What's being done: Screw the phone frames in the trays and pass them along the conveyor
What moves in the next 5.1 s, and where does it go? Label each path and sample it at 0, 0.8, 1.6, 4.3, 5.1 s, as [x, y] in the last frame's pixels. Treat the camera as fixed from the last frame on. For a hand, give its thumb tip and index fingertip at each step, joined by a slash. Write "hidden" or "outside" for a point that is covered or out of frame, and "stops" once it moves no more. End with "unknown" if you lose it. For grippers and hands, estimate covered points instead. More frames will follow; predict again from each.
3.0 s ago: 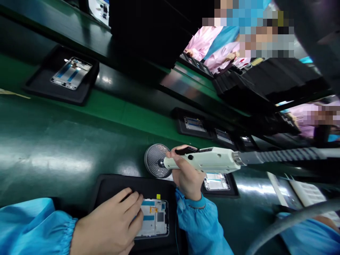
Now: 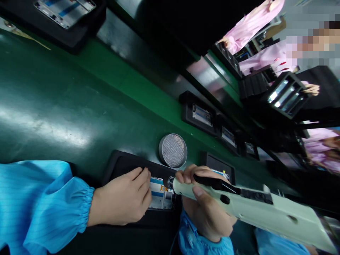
white electric screwdriver: hidden [257, 211] hidden outside hidden
black foam tray: [142, 191] [142, 191] [142, 191] [108, 159] [110, 46]
phone frame with blue strips: [150, 192] [150, 192] [173, 225] [114, 164] [123, 45]
black foam tray: [200, 115] [200, 115] [200, 115] [200, 115] [190, 95]
phone frame with blue strips: [202, 115] [202, 115] [202, 115] [202, 115] [190, 93]
left hand: [145, 208]/[150, 186] [147, 207]/[150, 184] [169, 248]/[175, 227] [109, 129]/[110, 127] [158, 98]/[160, 89]

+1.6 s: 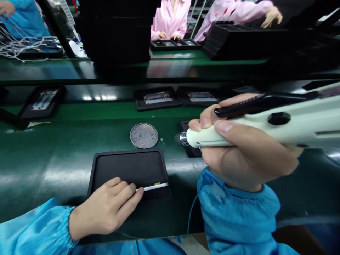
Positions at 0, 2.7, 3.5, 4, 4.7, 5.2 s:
white electric screwdriver: [276, 125] [278, 103] hidden hidden [180, 113] [154, 121]
black foam tray: [129, 176] [106, 170] [85, 103] stops
phone frame with blue strips: [142, 188] [114, 173] [92, 98] stops
black foam tray: [157, 98] [157, 98] [139, 96] [130, 120] [133, 182] [133, 182]
phone frame with blue strips: [158, 98] [158, 98] [138, 94] [127, 117] [135, 182] [135, 182]
left hand: [131, 201]/[143, 190] [85, 146]/[91, 145] [124, 111]/[122, 106] [102, 144]/[107, 143] [134, 201]/[132, 177] [136, 199]/[136, 178]
right hand: [216, 115]/[233, 111] [219, 101]/[230, 96] unknown

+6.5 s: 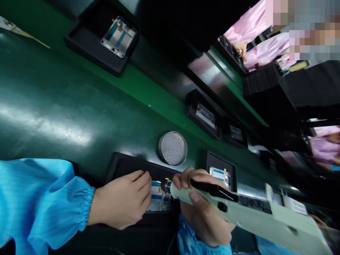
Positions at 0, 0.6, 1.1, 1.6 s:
white electric screwdriver: [247, 214] [234, 219] [230, 219] outside
phone frame with blue strips: [119, 37] [119, 37] [119, 37] [145, 197]
phone frame with blue strips: [149, 196] [149, 196] [149, 196] [165, 218]
left hand: [145, 212]/[151, 190] [145, 212]/[151, 191] [148, 216]/[150, 193] [156, 241]/[168, 222]
right hand: [195, 192]/[198, 180] [184, 192]/[191, 184] [183, 195]/[189, 191] [316, 217]/outside

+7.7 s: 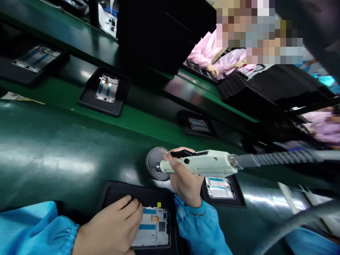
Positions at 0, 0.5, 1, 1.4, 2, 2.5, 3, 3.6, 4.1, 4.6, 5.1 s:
white electric screwdriver: [199, 164] [196, 164] [234, 216] [209, 227] [200, 231] [187, 232] [265, 195] [279, 170] [291, 175] [292, 174] [289, 176]
phone frame with blue strips: [143, 227] [143, 227] [143, 227] [143, 227] [143, 227] [143, 227] [149, 227] outside outside outside outside
left hand: [141, 253]/[142, 214] [141, 252]/[141, 215] [141, 250]/[143, 210] [142, 250]/[144, 210] [142, 248]/[144, 213] [141, 248]/[143, 214] [142, 240]/[150, 219] outside outside outside outside
right hand: [170, 157]/[175, 152] [166, 158]/[170, 154] [189, 199]/[193, 186] [173, 213]/[175, 199] [167, 214]/[169, 202] [165, 217]/[167, 214] [215, 173]/[224, 170] [240, 159]/[246, 158] [248, 162]/[255, 162] stops

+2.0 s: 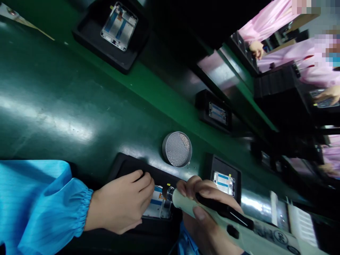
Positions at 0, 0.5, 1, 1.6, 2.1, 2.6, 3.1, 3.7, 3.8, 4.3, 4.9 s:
white electric screwdriver: [247, 235] [226, 231] [338, 216] outside outside outside outside [337, 188] [330, 185] [311, 177] [310, 170]
black foam tray: [146, 197] [146, 197] [146, 197] [146, 197] [146, 197] [146, 197] [146, 197] [146, 197] [140, 196] [134, 68] [134, 51]
phone frame with blue strips: [150, 200] [150, 200] [156, 203] [165, 238] [164, 237] [159, 230] [155, 226] [146, 191] [142, 189] [138, 58] [135, 46]
black foam tray: [215, 111] [215, 111] [215, 111] [215, 111] [215, 111] [215, 111] [215, 111] [215, 111] [215, 111] [215, 111] [188, 86]
phone frame with blue strips: [217, 113] [217, 113] [217, 113] [217, 113] [217, 113] [217, 113] [217, 113] [217, 113] [217, 113] [217, 113] [192, 86]
left hand: [146, 218]/[152, 190] [145, 217]/[151, 190] [148, 212]/[160, 197] outside/[172, 246] outside/[173, 246] outside/[174, 243] outside/[179, 240] [153, 165]/[156, 162] [146, 166]/[150, 164] [144, 59]/[141, 46] [182, 96]/[184, 87]
right hand: [193, 203]/[203, 193] [191, 206]/[199, 205] [263, 174]/[275, 173] [293, 165]/[297, 165] [302, 170]/[309, 172] [305, 171]/[308, 171] [306, 172]/[309, 171] [301, 168]/[297, 164] [300, 166]/[292, 164] [296, 161]/[284, 156] [292, 161]/[280, 153]

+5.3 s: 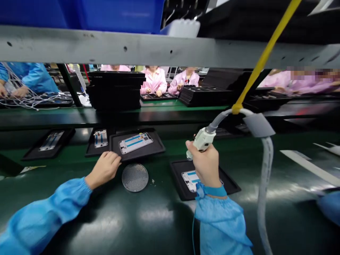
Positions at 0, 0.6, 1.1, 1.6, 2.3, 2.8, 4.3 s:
white electric screwdriver: [202, 141] [174, 153] [136, 162] [136, 163] [141, 194] [136, 195] [176, 155]
black foam tray: [137, 145] [126, 242] stops
phone frame with blue strips: [136, 142] [126, 238] [131, 240] [131, 240] [131, 240] [131, 240] outside
left hand: [121, 164]/[121, 162] outside outside/[128, 233] outside/[128, 233] outside/[129, 229] outside/[129, 230] outside
right hand: [187, 141]/[191, 140] [153, 154]/[159, 148] [122, 166]/[125, 161] [122, 166]/[126, 162] [129, 199]/[128, 189] [126, 202]/[124, 192] [156, 157]/[160, 154]

